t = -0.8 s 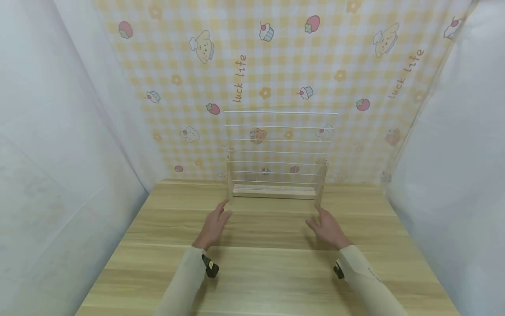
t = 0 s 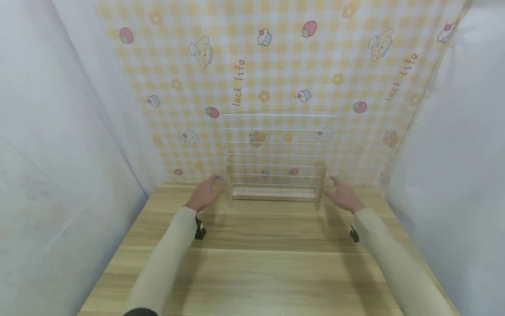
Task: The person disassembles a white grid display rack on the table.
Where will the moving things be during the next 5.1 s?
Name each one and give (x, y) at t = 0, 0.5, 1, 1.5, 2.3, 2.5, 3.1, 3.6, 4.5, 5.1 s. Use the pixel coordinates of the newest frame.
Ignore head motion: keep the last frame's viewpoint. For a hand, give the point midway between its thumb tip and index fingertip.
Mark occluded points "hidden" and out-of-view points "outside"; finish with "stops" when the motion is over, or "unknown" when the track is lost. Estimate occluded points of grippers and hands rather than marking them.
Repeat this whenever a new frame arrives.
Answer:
white wire grid panel: (277, 155) (277, 155) (277, 155) (275, 157) (263, 167) (260, 170) (254, 176) (253, 175) (252, 176) (252, 170)
wooden rack stand: (274, 194) (274, 194) (274, 194) (273, 195) (264, 205) (263, 209) (258, 214) stops
left hand: (217, 182) (222, 163) (227, 159) (226, 162) (215, 187) (213, 192) (209, 203) stops
right hand: (326, 184) (321, 164) (320, 167) (319, 167) (308, 167) (304, 167) (294, 169) (262, 166) (261, 163) (262, 156)

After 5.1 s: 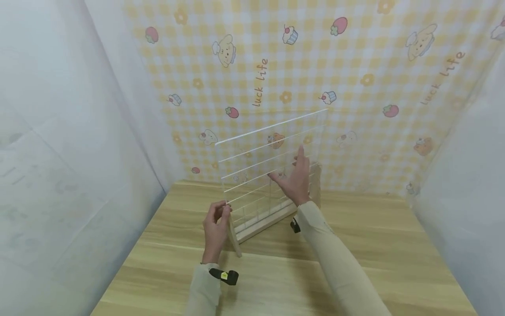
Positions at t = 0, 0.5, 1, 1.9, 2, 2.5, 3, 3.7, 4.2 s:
white wire grid panel: (271, 173) (272, 155) (272, 142) (305, 146) (309, 152) (321, 187) (333, 212) (341, 232) (342, 238)
wooden rack stand: (275, 218) (275, 218) (274, 218) (276, 218) (276, 219) (276, 219) (275, 219) (267, 221) (262, 223)
left hand: (225, 206) (226, 206) (226, 206) (225, 206) (225, 206) (226, 206) (226, 210) (223, 226) (226, 241)
right hand: (282, 159) (287, 140) (288, 125) (324, 130) (326, 136) (332, 169) (337, 192) (339, 213) (332, 222)

